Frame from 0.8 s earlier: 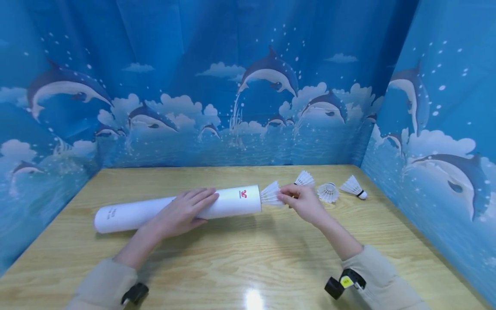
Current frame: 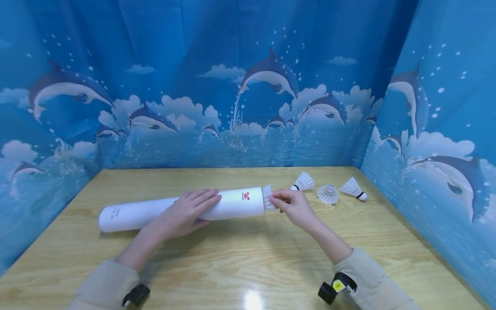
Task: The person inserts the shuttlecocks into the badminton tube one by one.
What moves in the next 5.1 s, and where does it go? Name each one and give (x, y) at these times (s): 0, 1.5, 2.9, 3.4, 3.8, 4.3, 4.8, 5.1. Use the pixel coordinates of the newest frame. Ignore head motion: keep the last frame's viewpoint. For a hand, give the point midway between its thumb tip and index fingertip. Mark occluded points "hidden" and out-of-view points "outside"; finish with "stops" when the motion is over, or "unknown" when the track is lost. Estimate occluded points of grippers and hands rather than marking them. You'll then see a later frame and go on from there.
right hand: (269, 200) (263, 202) (260, 207) (260, 208) (275, 200) (315, 186) (338, 183) (335, 188)

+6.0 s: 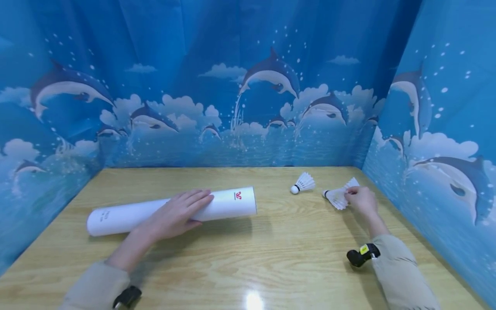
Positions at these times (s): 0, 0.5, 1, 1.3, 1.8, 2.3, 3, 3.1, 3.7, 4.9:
white shuttlecock: (335, 197) (332, 197) (309, 196) (292, 199) (270, 203) (263, 204) (263, 202) (263, 203) (261, 201) hidden
right hand: (347, 194) (340, 193) (320, 190) (303, 192) (277, 196) (267, 197) (267, 196) (267, 195) (264, 195) (258, 198)

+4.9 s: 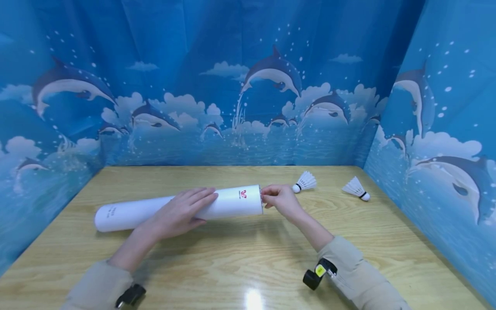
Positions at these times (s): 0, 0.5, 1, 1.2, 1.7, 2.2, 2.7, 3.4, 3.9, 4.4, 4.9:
white shuttlecock: (305, 182) (305, 182) (305, 182) (305, 182) (305, 182) (305, 182) (306, 183) (304, 187) (300, 186) (295, 186) (278, 193)
right hand: (260, 197) (260, 195) (263, 196) (270, 194) (299, 185) (315, 177) (313, 179) (312, 186) (310, 187) (305, 188) (290, 196)

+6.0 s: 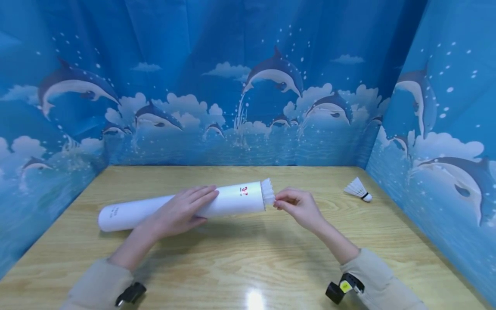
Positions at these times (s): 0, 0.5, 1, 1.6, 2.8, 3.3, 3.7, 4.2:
right hand: (273, 202) (272, 199) (265, 201) (263, 203) (279, 203) (324, 186) (352, 179) (363, 179)

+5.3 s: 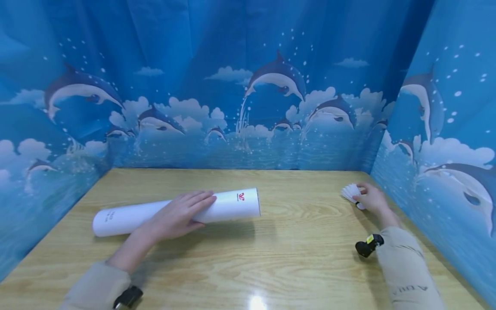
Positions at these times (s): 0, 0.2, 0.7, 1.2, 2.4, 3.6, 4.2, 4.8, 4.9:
white shuttlecock: (353, 195) (352, 194) (350, 198) (345, 202) (303, 196) (276, 195) (267, 197) stops
right hand: (356, 191) (356, 189) (352, 191) (348, 193) (311, 194) (285, 192) (274, 198) (271, 201) (271, 201)

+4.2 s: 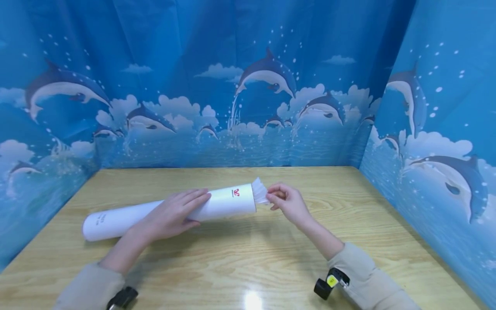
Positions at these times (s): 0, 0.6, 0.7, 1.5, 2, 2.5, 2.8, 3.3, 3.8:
right hand: (267, 195) (264, 198) (264, 198) (257, 200) (254, 200) (253, 203) (255, 199) (267, 195) unknown

